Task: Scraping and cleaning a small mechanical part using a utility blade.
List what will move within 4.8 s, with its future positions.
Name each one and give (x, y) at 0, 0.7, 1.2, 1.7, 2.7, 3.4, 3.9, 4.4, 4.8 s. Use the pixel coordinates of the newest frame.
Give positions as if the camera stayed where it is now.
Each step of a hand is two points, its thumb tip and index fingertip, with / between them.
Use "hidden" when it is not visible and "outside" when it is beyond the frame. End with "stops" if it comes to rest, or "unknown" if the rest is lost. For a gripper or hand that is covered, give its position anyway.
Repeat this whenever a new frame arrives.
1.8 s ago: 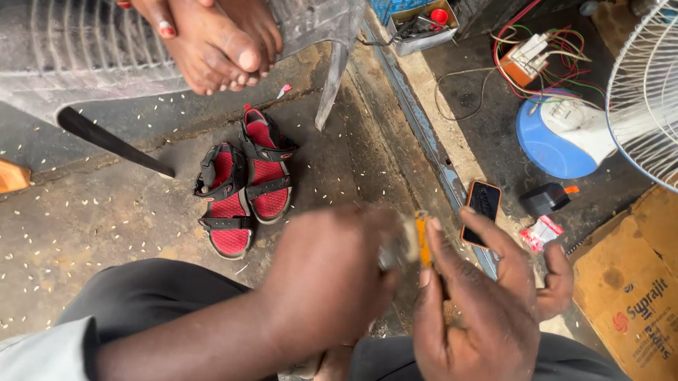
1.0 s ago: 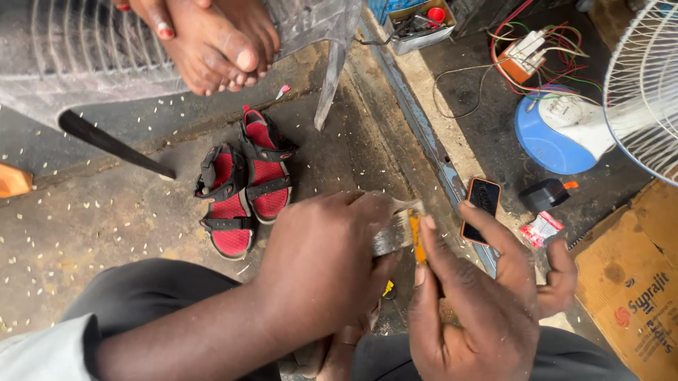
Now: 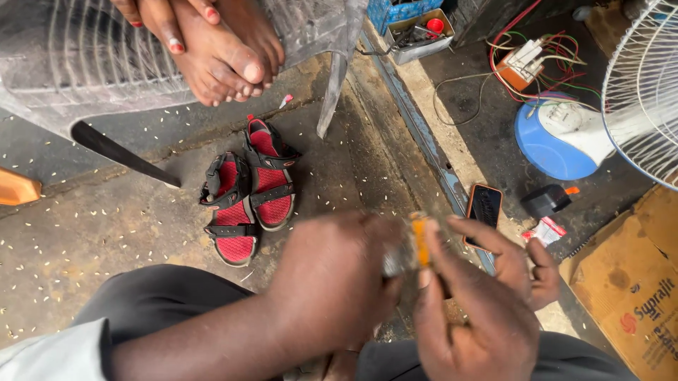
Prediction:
curved metal brake shoe: (397, 256) (406, 263) (410, 262) (408, 259) (406, 254) (408, 255) (407, 254) (409, 250) (403, 255)
orange hacksaw blade: (423, 253) (434, 244) (437, 245) (437, 242) (434, 240) (438, 240) (438, 239) (442, 239) (440, 245)
right hand: (433, 272)/(441, 224) (433, 265)/(440, 223) (435, 264)/(443, 216) (436, 262)/(444, 218) (438, 261)/(445, 216) (439, 260)/(444, 215) (440, 262)/(446, 218) (443, 262)/(453, 215) (433, 264)/(440, 223)

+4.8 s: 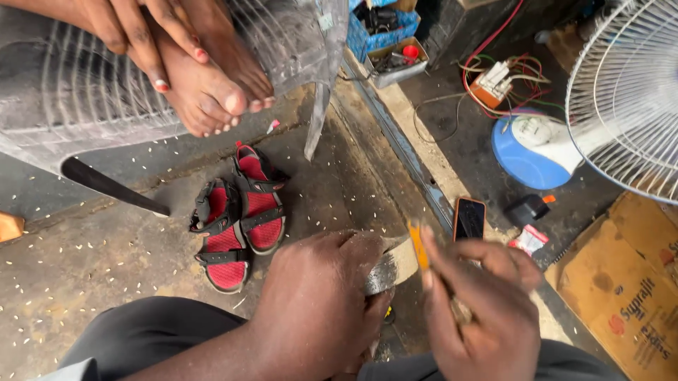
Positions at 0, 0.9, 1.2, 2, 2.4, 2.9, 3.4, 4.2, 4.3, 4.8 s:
curved metal brake shoe: (389, 270) (380, 269) (379, 272) (381, 270) (381, 268) (379, 273) (380, 272) (379, 268) (378, 266) (377, 262)
orange hacksaw blade: (423, 259) (412, 254) (412, 261) (408, 267) (413, 256) (406, 255) (407, 254) (412, 251) (407, 262) (406, 259)
left hand: (381, 297)/(366, 269) (376, 291)/(371, 261) (375, 296)/(377, 253) (383, 289)/(375, 259) (380, 286)/(367, 260) (381, 284)/(367, 268) (381, 288)/(369, 266) (380, 285)/(372, 260) (380, 282)/(373, 251) (381, 283)/(377, 248)

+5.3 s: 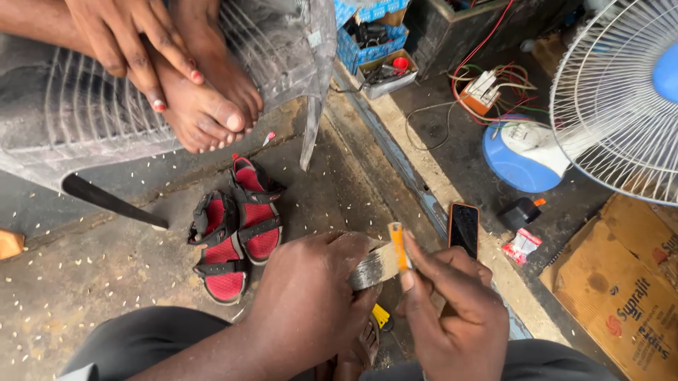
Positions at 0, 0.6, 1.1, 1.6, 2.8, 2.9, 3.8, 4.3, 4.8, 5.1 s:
orange hacksaw blade: (402, 259) (396, 249) (395, 250) (392, 249) (392, 255) (395, 244) (393, 257) (396, 256) (413, 259) (396, 258)

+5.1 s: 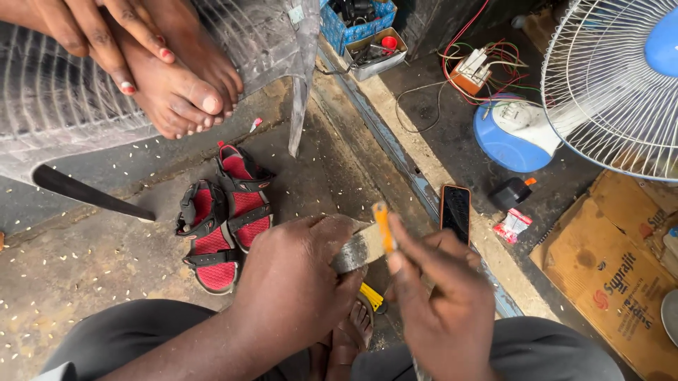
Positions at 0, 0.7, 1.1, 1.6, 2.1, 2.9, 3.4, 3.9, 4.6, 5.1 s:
curved metal brake shoe: (358, 250) (359, 254) (356, 247) (356, 251) (363, 259) (366, 257) (357, 245) (351, 237) (360, 249) (364, 256)
orange hacksaw blade: (388, 241) (387, 238) (377, 232) (377, 243) (385, 238) (389, 233) (380, 238) (378, 239) (387, 233) (388, 232)
left hand: (361, 271)/(350, 245) (360, 274)/(354, 244) (360, 263)/(345, 247) (362, 268)/(356, 242) (363, 278)/(350, 259) (359, 276)/(354, 239) (358, 267)/(353, 224) (356, 259)/(348, 233) (358, 277)/(353, 248) (363, 280)/(360, 250)

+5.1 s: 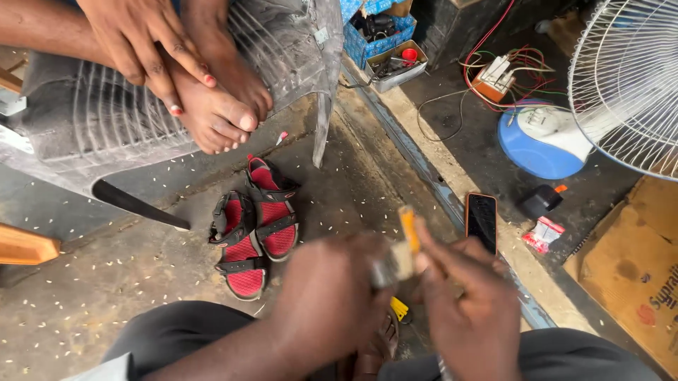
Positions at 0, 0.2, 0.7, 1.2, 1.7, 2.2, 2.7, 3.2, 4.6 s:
curved metal brake shoe: (390, 267) (399, 274) (395, 275) (386, 273) (377, 262) (374, 254) (370, 253) (391, 266) (397, 270)
orange hacksaw blade: (413, 243) (418, 241) (418, 245) (407, 258) (398, 258) (392, 239) (392, 237) (415, 247) (579, 206)
left hand: (390, 290)/(386, 261) (389, 291)/(382, 265) (389, 283)/(385, 254) (389, 288)/(377, 260) (382, 284)/(368, 256) (381, 283)/(375, 251) (380, 280)/(372, 247) (388, 289)/(379, 268) (391, 298)/(404, 252)
right hand: (419, 261)/(420, 226) (423, 260)/(423, 225) (415, 267)/(419, 228) (406, 277)/(410, 242) (405, 280)/(405, 243) (404, 282)/(405, 239) (410, 281)/(404, 240) (424, 265)/(424, 229) (569, 227)/(565, 198)

